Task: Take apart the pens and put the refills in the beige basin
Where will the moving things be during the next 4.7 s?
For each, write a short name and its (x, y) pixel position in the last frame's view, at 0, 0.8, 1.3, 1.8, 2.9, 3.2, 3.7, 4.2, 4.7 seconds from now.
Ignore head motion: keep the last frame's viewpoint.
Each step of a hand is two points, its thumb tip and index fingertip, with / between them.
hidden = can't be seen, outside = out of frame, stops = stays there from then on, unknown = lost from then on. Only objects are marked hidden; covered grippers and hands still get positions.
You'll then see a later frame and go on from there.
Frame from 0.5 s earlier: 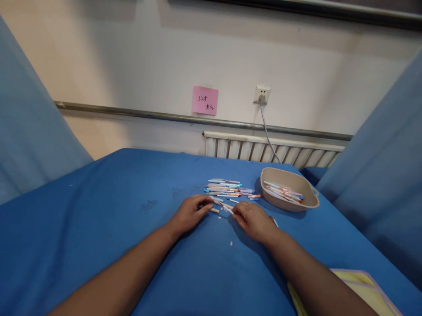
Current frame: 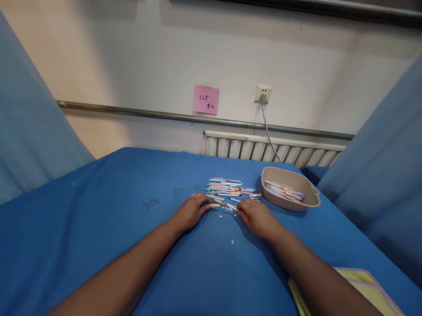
peach and white pen: (214, 205) (217, 207) (228, 212) (228, 221) (226, 204) (229, 206) (226, 211) (225, 213) (224, 215)
left hand: (214, 206)/(214, 207) (214, 207)/(216, 208) (222, 214)/(226, 216) (232, 224)/(233, 227) (224, 208)/(225, 208) (223, 210)/(226, 210) (224, 215)/(228, 213) (225, 215)/(228, 216) (226, 216)/(229, 217)
right hand: (238, 212)/(238, 213) (238, 211)/(236, 215) (240, 199)/(238, 203) (232, 204)/(225, 202) (247, 200)/(243, 202) (246, 203)/(242, 205) (237, 212)/(233, 212) (235, 212)/(232, 214) (233, 215)/(234, 217)

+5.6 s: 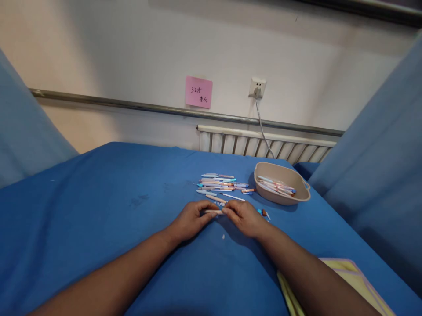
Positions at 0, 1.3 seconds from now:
peach and white pen: (215, 212) (219, 201)
right hand: (223, 214)/(224, 214) (250, 200)/(248, 199)

